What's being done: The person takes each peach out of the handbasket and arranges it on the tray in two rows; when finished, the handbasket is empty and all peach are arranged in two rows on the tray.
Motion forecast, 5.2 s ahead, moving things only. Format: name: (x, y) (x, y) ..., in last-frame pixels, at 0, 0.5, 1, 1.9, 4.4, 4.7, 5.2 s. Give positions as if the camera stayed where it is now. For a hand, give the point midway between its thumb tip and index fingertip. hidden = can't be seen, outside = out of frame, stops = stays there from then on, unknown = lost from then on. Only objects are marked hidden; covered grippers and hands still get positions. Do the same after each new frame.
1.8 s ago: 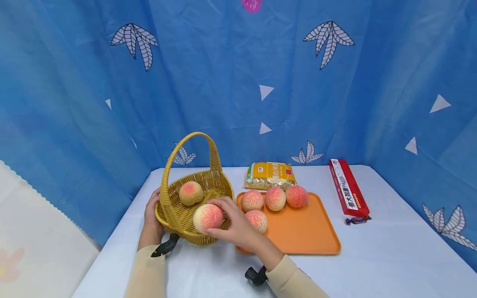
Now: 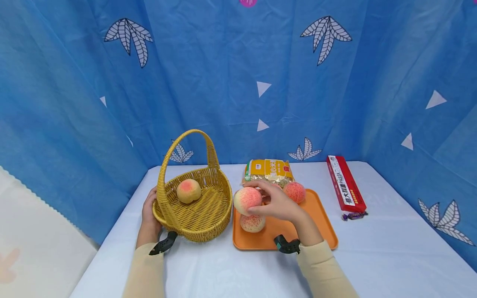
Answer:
pink and cream peach: (247, 201) (264, 198) (270, 201) (277, 208) (279, 220) stops
right hand: (244, 199) (260, 196) (267, 200) (276, 208) (280, 210) (279, 206) (273, 199)

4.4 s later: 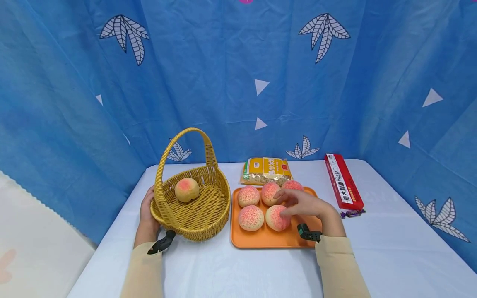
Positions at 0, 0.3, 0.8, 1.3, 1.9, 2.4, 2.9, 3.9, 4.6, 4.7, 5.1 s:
right hand: (278, 208) (277, 204) (271, 197) (263, 193) (253, 193) (247, 191) (241, 192) (227, 197) (212, 199) (210, 200) (206, 198)

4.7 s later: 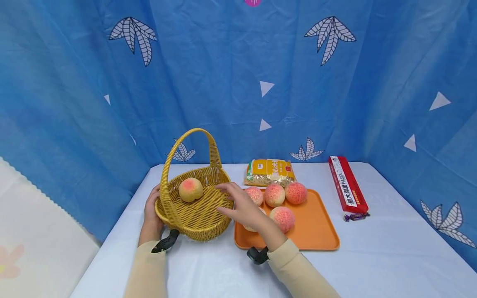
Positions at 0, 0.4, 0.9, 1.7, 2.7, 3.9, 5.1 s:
right hand: (214, 200) (210, 198) (203, 198) (198, 191) (190, 188) stops

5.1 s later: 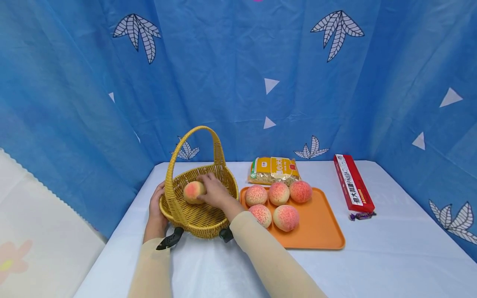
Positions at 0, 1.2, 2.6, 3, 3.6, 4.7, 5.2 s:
yellow peach with red blush: (195, 192) (194, 195) (196, 189) (192, 187) (192, 184) (206, 184) (219, 183)
right hand: (194, 189) (192, 193) (191, 190) (189, 187) (190, 183) (205, 183) (219, 182)

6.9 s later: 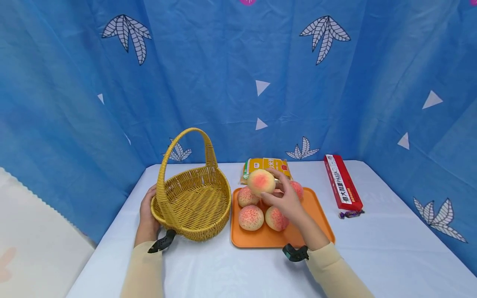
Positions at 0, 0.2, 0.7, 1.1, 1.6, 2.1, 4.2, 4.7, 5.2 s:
yellow peach with red blush: (261, 183) (265, 185) (274, 186) (283, 191) (295, 196) (300, 201) (305, 214) stops
right hand: (264, 182) (268, 183) (277, 185) (288, 189) (300, 193) (304, 199) (306, 208) stops

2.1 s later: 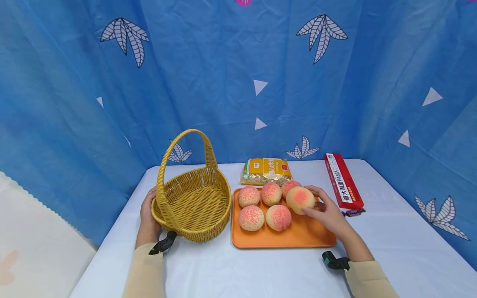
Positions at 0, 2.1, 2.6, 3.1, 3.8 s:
yellow peach with red blush: (300, 200) (305, 213) stops
right hand: (304, 198) (306, 207) (304, 208) (303, 207) (304, 199)

